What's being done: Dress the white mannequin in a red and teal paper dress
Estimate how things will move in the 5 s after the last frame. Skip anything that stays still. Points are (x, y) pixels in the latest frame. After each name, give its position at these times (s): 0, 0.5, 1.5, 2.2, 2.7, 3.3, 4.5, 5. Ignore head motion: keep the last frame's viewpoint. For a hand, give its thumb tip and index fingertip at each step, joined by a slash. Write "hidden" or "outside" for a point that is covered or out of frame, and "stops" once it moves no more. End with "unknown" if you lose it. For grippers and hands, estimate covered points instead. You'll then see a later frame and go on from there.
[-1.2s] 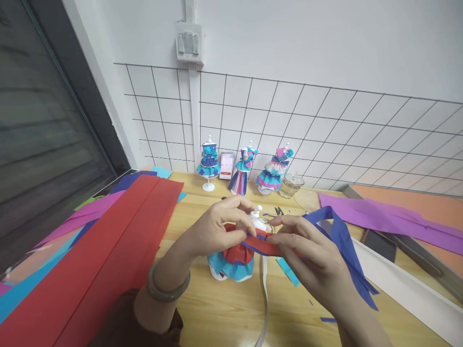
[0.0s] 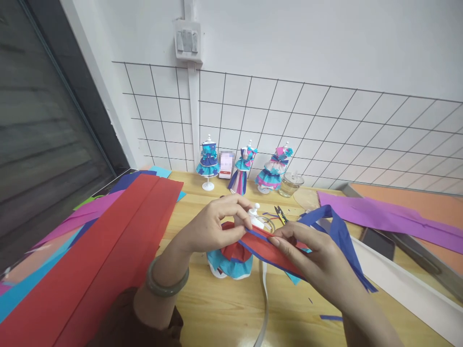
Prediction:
white mannequin in red and teal paper dress: (236, 250) (236, 251) (237, 250) (236, 249) (233, 255) (227, 286) (238, 259) (251, 249)
red paper strip with blue trim: (269, 251) (270, 253) (270, 251) (266, 252) (261, 254) (267, 270) (265, 259) (283, 248)
left hand: (242, 227)/(251, 232) (255, 240)/(254, 216) (252, 229)/(252, 221) (249, 226)/(250, 216) (247, 227)/(247, 212) (248, 232)/(250, 213) (252, 229)/(257, 194) (252, 229)/(265, 231)
right hand: (276, 238)/(276, 251) (274, 239)/(267, 245) (271, 238)/(266, 241) (271, 241)/(267, 247) (263, 240)/(262, 243) (259, 249)/(268, 254) (263, 243)/(255, 222) (277, 227)/(277, 213)

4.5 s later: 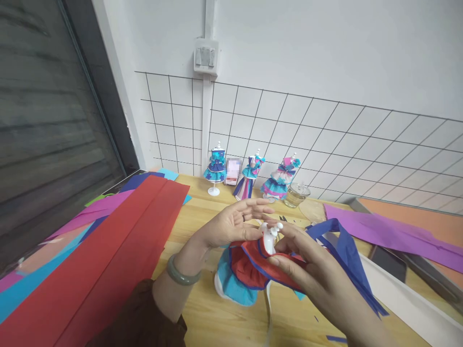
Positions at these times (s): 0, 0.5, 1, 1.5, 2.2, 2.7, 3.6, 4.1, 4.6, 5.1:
white mannequin in red and teal paper dress: (248, 266) (260, 257) (262, 258) (258, 257) (255, 253) (253, 253) (254, 257) (252, 254) stops
red paper strip with blue trim: (275, 268) (292, 259) (292, 259) (284, 254) (281, 251) (276, 248) (284, 250) (281, 254) (278, 251) (281, 259)
left hand: (263, 237)/(268, 203) (262, 238)/(274, 241) (262, 238)/(265, 247) (273, 244)/(271, 231) (260, 229)/(260, 234) (257, 220)/(259, 217) (276, 233)/(278, 221) (266, 224)/(273, 217) (268, 223)/(277, 218) (267, 220)/(272, 209)
right hand: (273, 252)/(265, 231) (286, 237)/(285, 223) (285, 235)/(284, 222) (281, 235)/(279, 219) (278, 234)/(277, 221) (276, 235)/(275, 222) (273, 238)/(274, 214) (286, 246)/(278, 236) (283, 247)/(275, 251) (280, 240)/(276, 241)

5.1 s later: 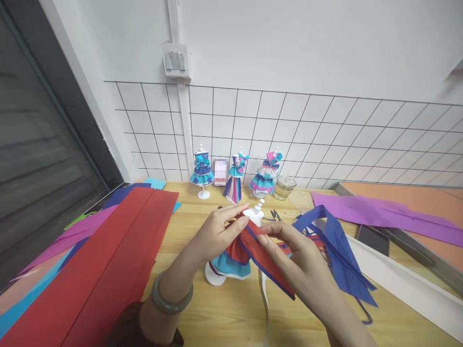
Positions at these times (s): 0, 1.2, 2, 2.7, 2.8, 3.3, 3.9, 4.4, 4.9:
red paper strip with blue trim: (265, 255) (258, 238) (259, 236) (259, 238) (259, 238) (258, 239) (255, 239) (252, 240) (250, 237)
left hand: (248, 218)/(254, 206) (250, 224)/(250, 230) (248, 222)/(249, 227) (246, 221)/(246, 225) (247, 222)/(246, 225) (250, 227)/(244, 214) (243, 223)/(239, 211) (243, 220)/(241, 206) (248, 223)/(241, 192)
right hand: (262, 236)/(259, 237) (263, 232)/(257, 235) (268, 232)/(264, 235) (265, 228)/(267, 236) (265, 228)/(267, 236) (265, 228)/(268, 236) (261, 227)/(263, 228) (259, 231)/(254, 227) (257, 228)/(252, 221)

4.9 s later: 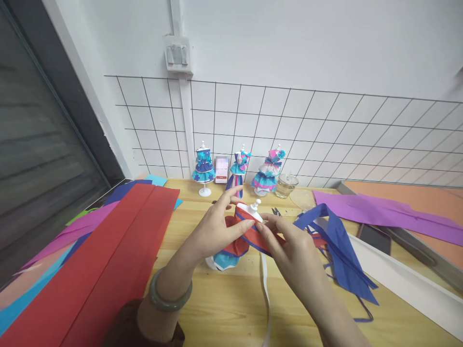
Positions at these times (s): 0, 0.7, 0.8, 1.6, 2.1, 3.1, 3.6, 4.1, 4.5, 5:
white mannequin in red and teal paper dress: (234, 243) (236, 240) (237, 240) (237, 239) (241, 249) (246, 266) (246, 266) (243, 268) (242, 266) (254, 260)
red paper strip with blue trim: (253, 234) (256, 237) (256, 237) (260, 244) (268, 246) (266, 237) (265, 240) (262, 240) (263, 235) (266, 232)
left hand: (251, 221)/(244, 189) (251, 217)/(242, 206) (256, 222)/(244, 214) (257, 228)/(247, 214) (252, 225)/(245, 212) (253, 228)/(253, 220) (253, 231)/(253, 223) (251, 226)/(255, 220) (255, 219)/(260, 206) (269, 240)/(267, 212)
right hand: (260, 226)/(255, 218) (262, 230)/(257, 222) (262, 230)/(258, 223) (262, 233)/(255, 227) (269, 235)/(264, 225) (271, 232)/(270, 219) (269, 231)/(271, 217) (264, 227)/(259, 217) (267, 225)/(263, 221) (269, 225)/(270, 216)

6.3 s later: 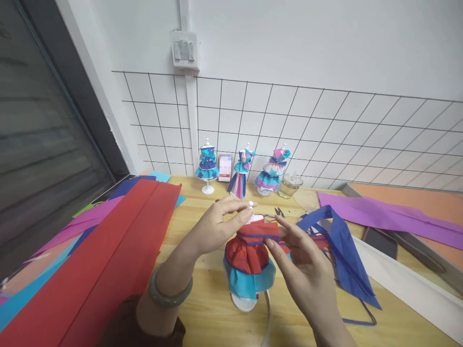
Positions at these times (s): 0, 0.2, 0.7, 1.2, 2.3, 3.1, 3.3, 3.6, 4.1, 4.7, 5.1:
white mannequin in red and teal paper dress: (248, 257) (247, 261) (251, 263) (250, 266) (250, 260) (245, 265) (243, 265) (241, 264) (233, 257) stops
red paper strip with blue trim: (263, 233) (264, 238) (268, 231) (273, 242) (271, 252) (272, 256) (271, 256) (269, 259) (274, 264) (280, 269) (270, 263)
left hand: (254, 211)/(262, 211) (252, 214)/(262, 214) (250, 211)/(254, 214) (257, 221)/(262, 223) (250, 211)/(250, 216) (254, 216)/(251, 221) (255, 217)/(251, 221) (253, 217)/(250, 222) (255, 219)/(251, 224) (253, 219)/(247, 223) (256, 226)/(251, 229)
right hand: (270, 243)/(275, 217) (274, 244)/(276, 219) (275, 242)/(281, 218) (264, 250)/(268, 221) (286, 264)/(289, 263) (298, 276)/(306, 277) (304, 280)/(302, 281) (292, 291)/(284, 282) unknown

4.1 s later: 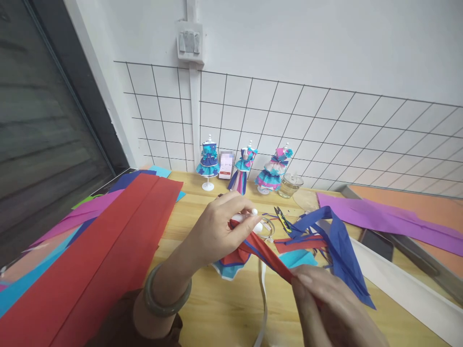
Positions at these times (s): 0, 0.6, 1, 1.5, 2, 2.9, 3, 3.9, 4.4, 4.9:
white mannequin in red and teal paper dress: (234, 254) (233, 252) (234, 254) (234, 255) (235, 256) (249, 265) stops
red paper strip with blue trim: (275, 261) (281, 267) (271, 260) (270, 258) (270, 255) (274, 259) (273, 259) (270, 255) (268, 252) (269, 251)
left hand: (258, 217)/(253, 222) (255, 216)/(249, 220) (258, 223)/(253, 226) (258, 224)/(254, 224) (258, 224)/(255, 225) (261, 225)/(262, 225) (262, 226)/(265, 226) (265, 229)/(282, 232) stops

